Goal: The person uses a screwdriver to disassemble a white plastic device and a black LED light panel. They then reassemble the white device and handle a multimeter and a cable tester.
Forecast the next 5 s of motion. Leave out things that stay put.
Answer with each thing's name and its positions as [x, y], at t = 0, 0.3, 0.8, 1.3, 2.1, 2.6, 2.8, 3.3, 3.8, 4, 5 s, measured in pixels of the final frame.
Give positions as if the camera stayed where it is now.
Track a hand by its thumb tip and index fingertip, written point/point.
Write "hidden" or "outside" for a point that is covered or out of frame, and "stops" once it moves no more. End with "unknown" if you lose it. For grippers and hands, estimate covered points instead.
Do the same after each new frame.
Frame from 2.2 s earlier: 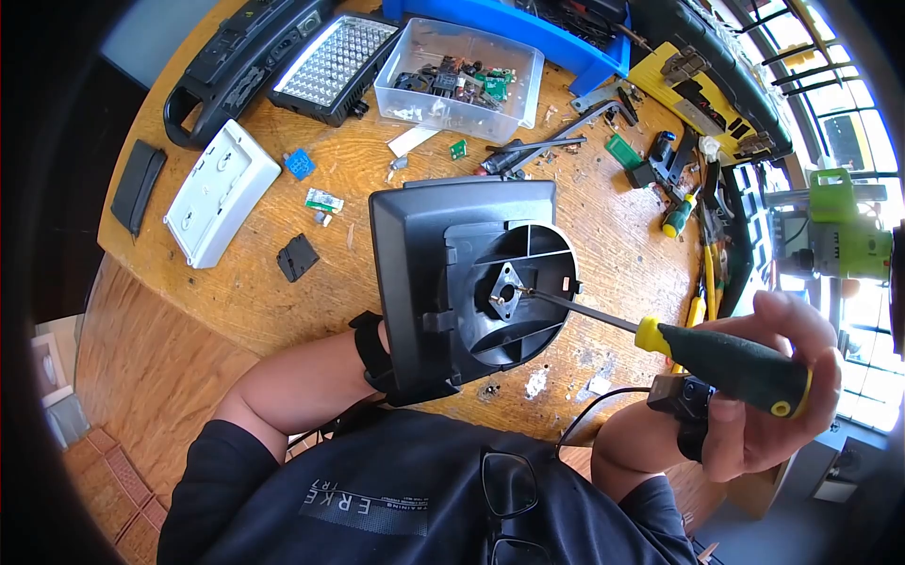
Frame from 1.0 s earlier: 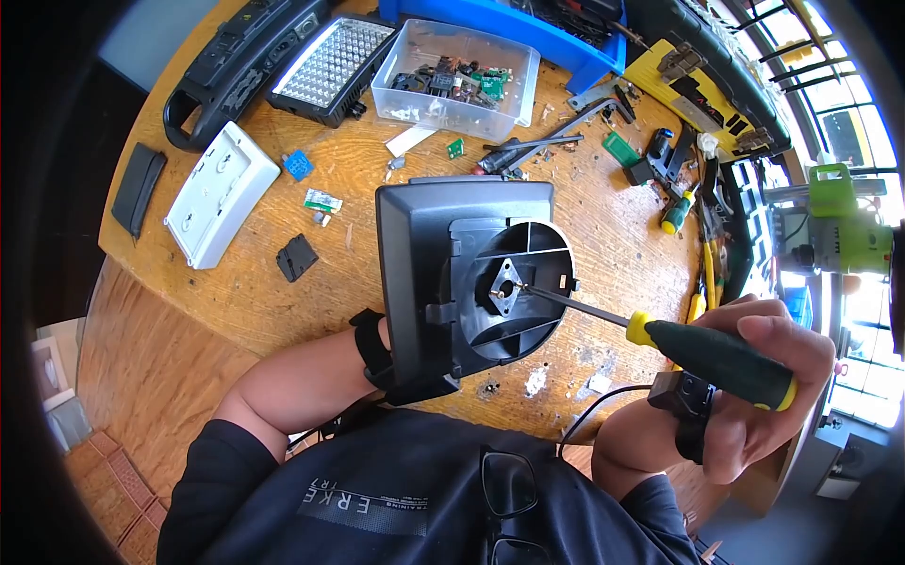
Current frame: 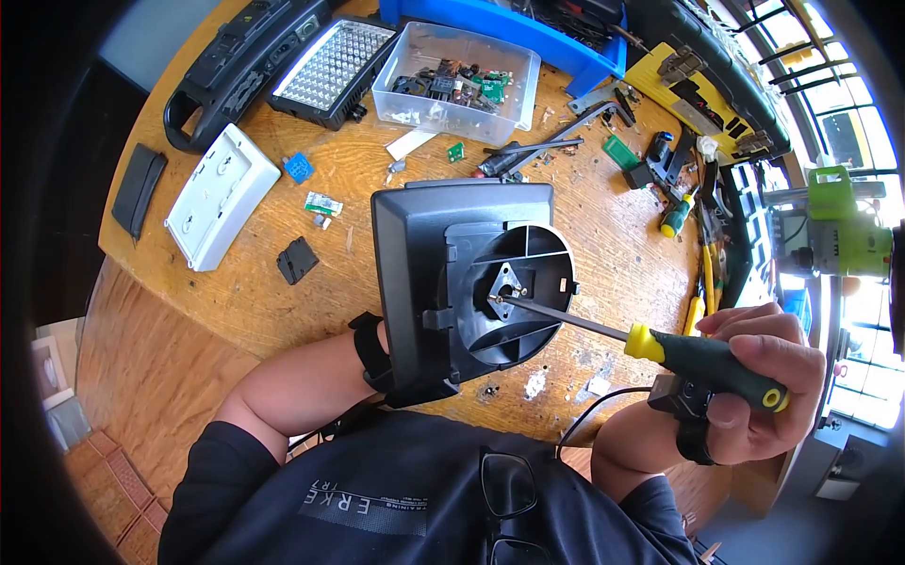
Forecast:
left hand: [482, 230]/[537, 256] [484, 227]/[535, 250] [478, 215]/[534, 240] [488, 229]/[538, 250] [492, 238]/[534, 250] [494, 244]/[537, 246] stops
right hand: [665, 441]/[744, 337] [667, 445]/[744, 343] [663, 454]/[740, 347] [697, 417]/[765, 356] [662, 410]/[745, 335] [663, 422]/[744, 339] [654, 432]/[741, 356] [662, 396]/[734, 335] [681, 398]/[746, 341] [668, 415]/[742, 335] [671, 395]/[739, 329]

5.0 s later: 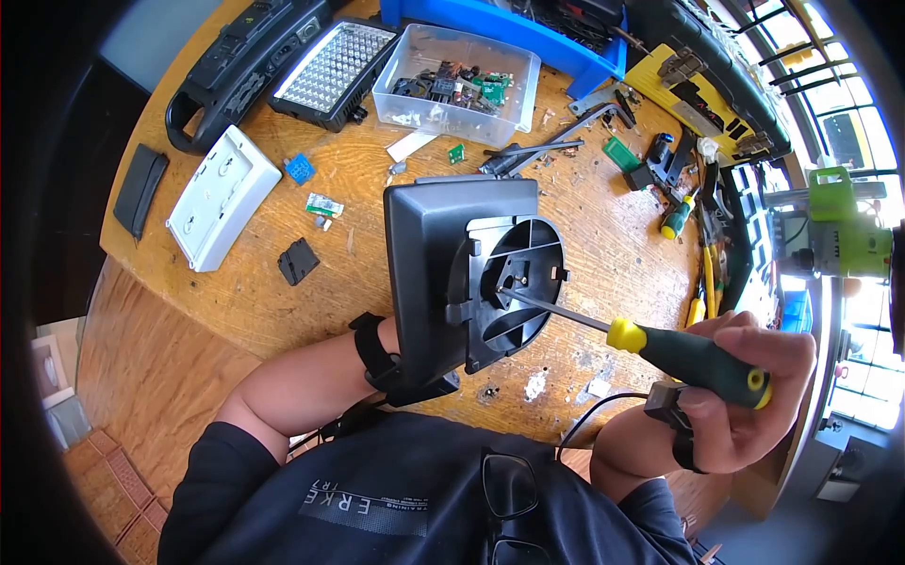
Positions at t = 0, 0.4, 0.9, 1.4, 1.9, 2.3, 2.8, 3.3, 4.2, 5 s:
long green and yellow screwdriver: [646, 343] [645, 336] [646, 334] [641, 343] [684, 344] [668, 348] [665, 344] [664, 344] [662, 341] [660, 327]
left hand: [498, 250]/[533, 242] [496, 243]/[531, 243] [498, 245]/[531, 247] [493, 246]/[528, 242] [488, 225]/[538, 247] [488, 225]/[538, 252] [494, 224]/[543, 251] [507, 205]/[570, 243] [495, 244]/[537, 252] [498, 241]/[541, 250]
right hand: [670, 398]/[737, 331] [658, 410]/[736, 313] [670, 365]/[726, 327] [668, 433]/[728, 337] [684, 412]/[765, 345] [667, 418]/[750, 349] [667, 411]/[745, 347] [665, 410]/[743, 346] [666, 403]/[738, 331] [689, 368]/[741, 327]

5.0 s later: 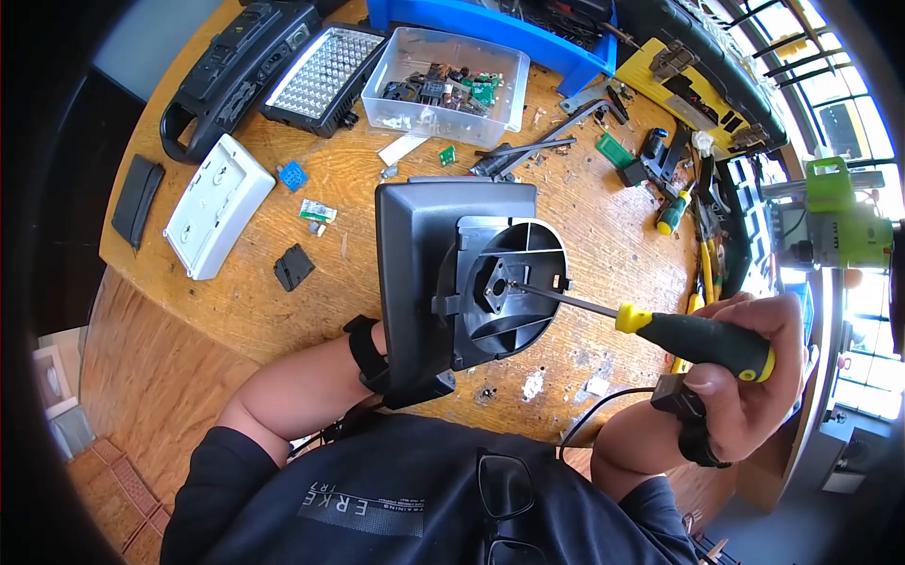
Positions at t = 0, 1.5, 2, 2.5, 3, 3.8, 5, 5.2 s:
black plastic swivel base: [462, 284] [455, 280] [449, 276] [448, 274] [452, 280] [438, 267] [456, 258] [462, 260]
long green and yellow screwdriver: [652, 325] [649, 329] [648, 317] [649, 314] [648, 316] [649, 303] outside outside
left hand: [489, 242]/[533, 250] [491, 235]/[527, 241] [483, 226]/[521, 238] [484, 220]/[524, 235] [472, 236]/[515, 239] [467, 207]/[519, 218] [482, 213]/[563, 217] [492, 223]/[564, 220]
right hand: [681, 367]/[737, 323] [683, 391]/[733, 311] [652, 369]/[714, 303] [671, 377]/[731, 306] [674, 376]/[720, 312] [650, 347]/[705, 304] [808, 512]/[780, 530] [805, 527]/[774, 545]

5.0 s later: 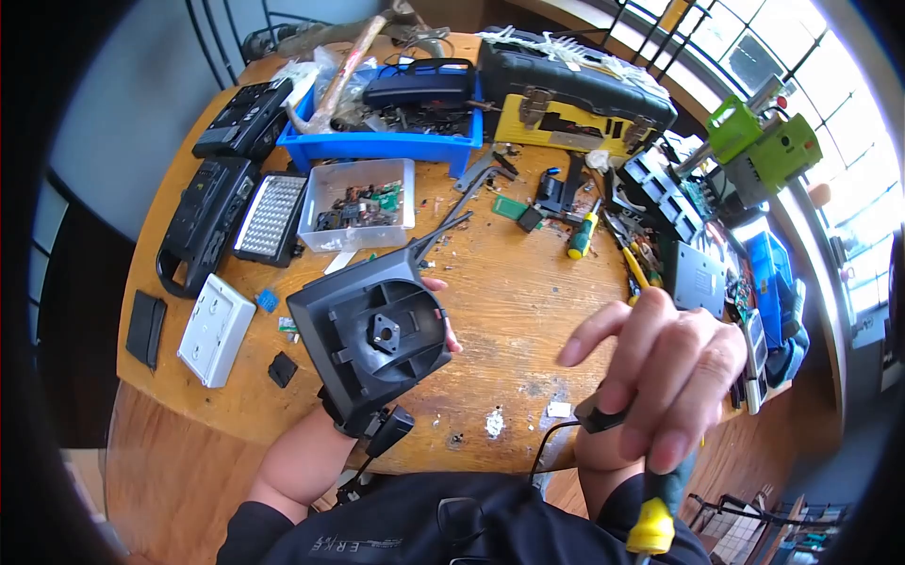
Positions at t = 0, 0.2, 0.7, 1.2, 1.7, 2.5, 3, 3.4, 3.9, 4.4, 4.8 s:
black plastic swivel base: [368, 332] [369, 332] [367, 329] [369, 326] [391, 323] [352, 324] [350, 321] [350, 317] [335, 305] [333, 314] [335, 315]
long green and yellow screwdriver: [656, 516] [654, 539] [580, 380] [581, 220] [549, 278] [486, 354] [485, 349] [483, 343] [487, 339] [493, 352] [493, 357]
left hand: [369, 299]/[443, 282] [373, 303]/[443, 284] [363, 301]/[432, 280] [378, 304]/[442, 294] [394, 311]/[448, 311] [373, 306]/[411, 283] [365, 326]/[405, 303] [354, 317]/[393, 291] [375, 324]/[358, 284] [350, 316]/[360, 274] [349, 309]/[382, 275]
right hand: [696, 445]/[652, 471] [700, 463]/[656, 489] [674, 390]/[636, 303] [599, 257]/[564, 225] [575, 303]/[546, 286] [524, 363]/[502, 347] [524, 362]/[498, 341] [514, 363]/[499, 335] [505, 367]/[507, 334] [510, 374]/[509, 346] [511, 376]/[505, 354]

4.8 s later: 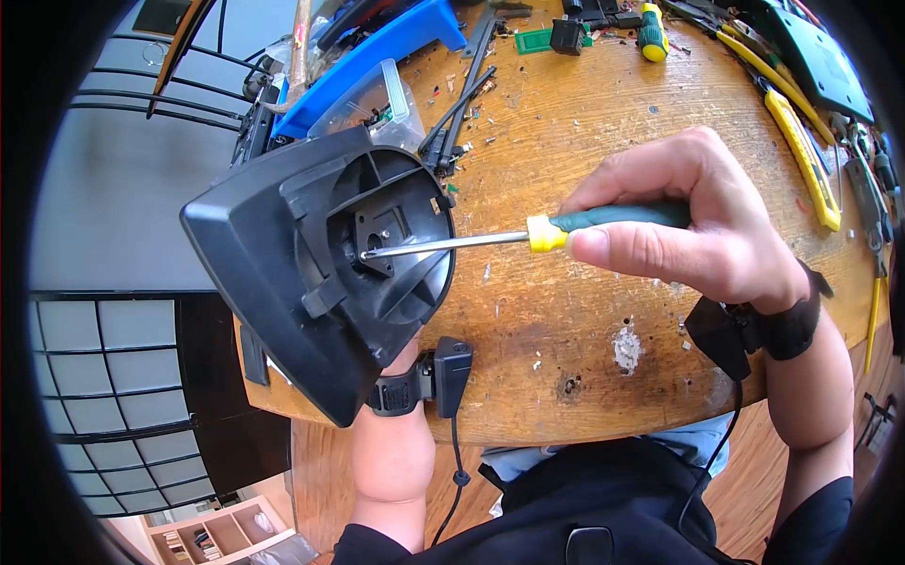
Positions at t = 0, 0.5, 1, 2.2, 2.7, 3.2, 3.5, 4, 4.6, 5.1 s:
black plastic swivel base: [322, 263] [320, 264] [326, 262] [447, 142] [460, 136] [483, 105] [476, 140] stops
long green and yellow screwdriver: [543, 234] [531, 215] [526, 217] [638, 29] [635, 76] [657, 71] [636, 90] stops
left hand: [330, 248]/[376, 189] [322, 217]/[397, 150] [334, 206]/[413, 153] [354, 181]/[391, 153] [360, 199]/[383, 146] [352, 184]/[400, 144] [399, 191]/[439, 154] [408, 185]/[429, 159] stops
right hand: [584, 262]/[574, 223] [575, 249]/[567, 194] [572, 257]/[560, 194] [647, 47]/[629, 68] [602, 112]/[602, 118] [630, 78]/[630, 100] [606, 109]/[600, 122] [605, 114]/[602, 139] [604, 115]/[609, 145] [603, 113]/[602, 140]

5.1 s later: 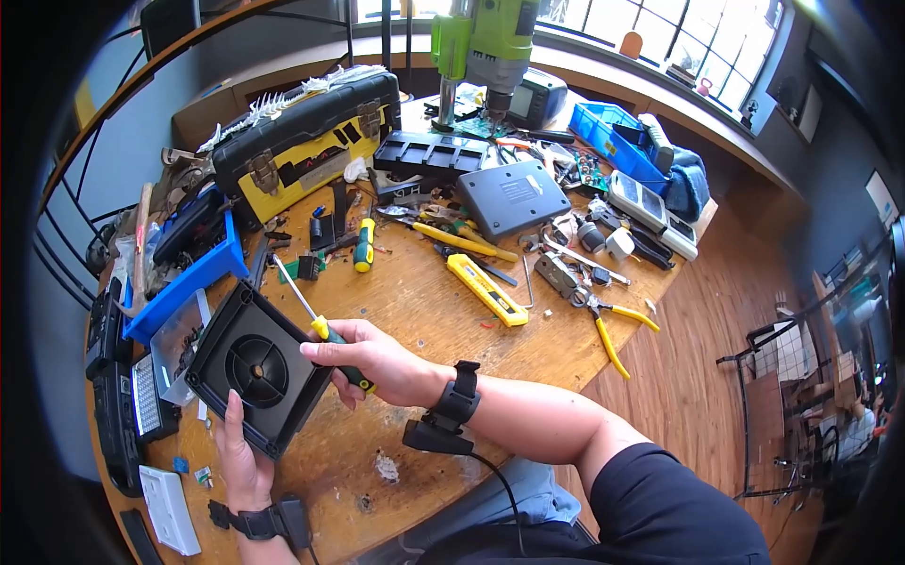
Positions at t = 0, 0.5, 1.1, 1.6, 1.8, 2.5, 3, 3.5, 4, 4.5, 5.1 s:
black plastic swivel base: [259, 369] [258, 370] [259, 370] [261, 367] [265, 362] [579, 175] [573, 150] [553, 151] stops
long green and yellow screwdriver: [321, 328] [321, 329] [321, 329] [321, 326] [324, 318] [625, 231] [589, 184] [595, 161] [279, 397] [253, 422] [249, 423]
left hand: [226, 393]/[234, 376] [228, 394]/[236, 374] [228, 394]/[237, 374] [229, 390]/[243, 371] [219, 391]/[240, 367] [205, 386]/[228, 360] [201, 387]/[221, 359] [203, 385]/[224, 359] [214, 417]/[255, 361] [203, 386]/[256, 384] [214, 379]/[252, 371]
right hand: [305, 347]/[313, 356] [304, 349]/[310, 355] [304, 348]/[315, 357] [305, 349]/[313, 356] [308, 340]/[320, 353] [621, 205]/[618, 216] [593, 159]/[591, 165] [586, 145]/[578, 168] [306, 420]/[279, 376] [518, 123]/[527, 117] [651, 146]/[666, 153]

